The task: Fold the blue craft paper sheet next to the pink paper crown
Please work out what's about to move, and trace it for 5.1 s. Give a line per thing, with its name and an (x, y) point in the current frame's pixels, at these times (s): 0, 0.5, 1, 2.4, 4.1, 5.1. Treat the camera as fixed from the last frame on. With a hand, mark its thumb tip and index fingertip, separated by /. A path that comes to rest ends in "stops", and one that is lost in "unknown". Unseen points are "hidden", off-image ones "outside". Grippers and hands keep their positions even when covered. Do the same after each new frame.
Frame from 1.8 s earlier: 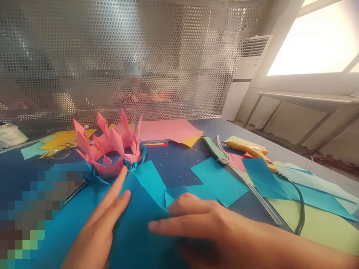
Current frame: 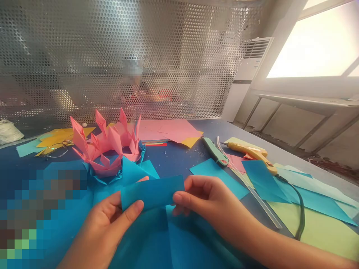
small blue craft paper sheet: (153, 192) (153, 193) (152, 193) (162, 200) (168, 208) (165, 225)
left hand: (145, 193)/(148, 183) (145, 196)/(142, 176) (146, 196)/(143, 174) (153, 206)/(150, 177) (159, 215)/(155, 185) (160, 226)/(164, 207)
right hand: (166, 199)/(185, 198) (165, 203)/(184, 197) (166, 198)/(178, 188) (160, 215)/(169, 216) (160, 234)/(171, 194) (172, 209)/(166, 192)

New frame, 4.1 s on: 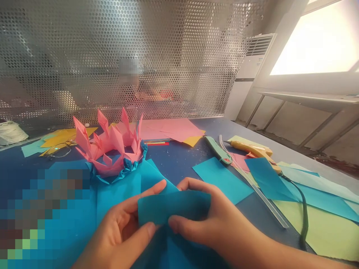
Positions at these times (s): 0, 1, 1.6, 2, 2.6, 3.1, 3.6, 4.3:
small blue craft paper sheet: (171, 207) (169, 224) (169, 235) (170, 238) (172, 236) (171, 239) (170, 239) (170, 233)
left hand: (163, 214)/(158, 184) (163, 224)/(167, 206) (156, 237)/(169, 224) (157, 239)/(170, 228) (167, 239)/(174, 215) (162, 242)/(176, 209) (156, 237)/(174, 222) (138, 245)/(173, 262)
right hand: (164, 233)/(175, 193) (176, 209)/(170, 191) (180, 262)/(176, 254) outside/(178, 257) (197, 263)/(181, 248) outside/(172, 237) outside/(179, 265) outside/(180, 265)

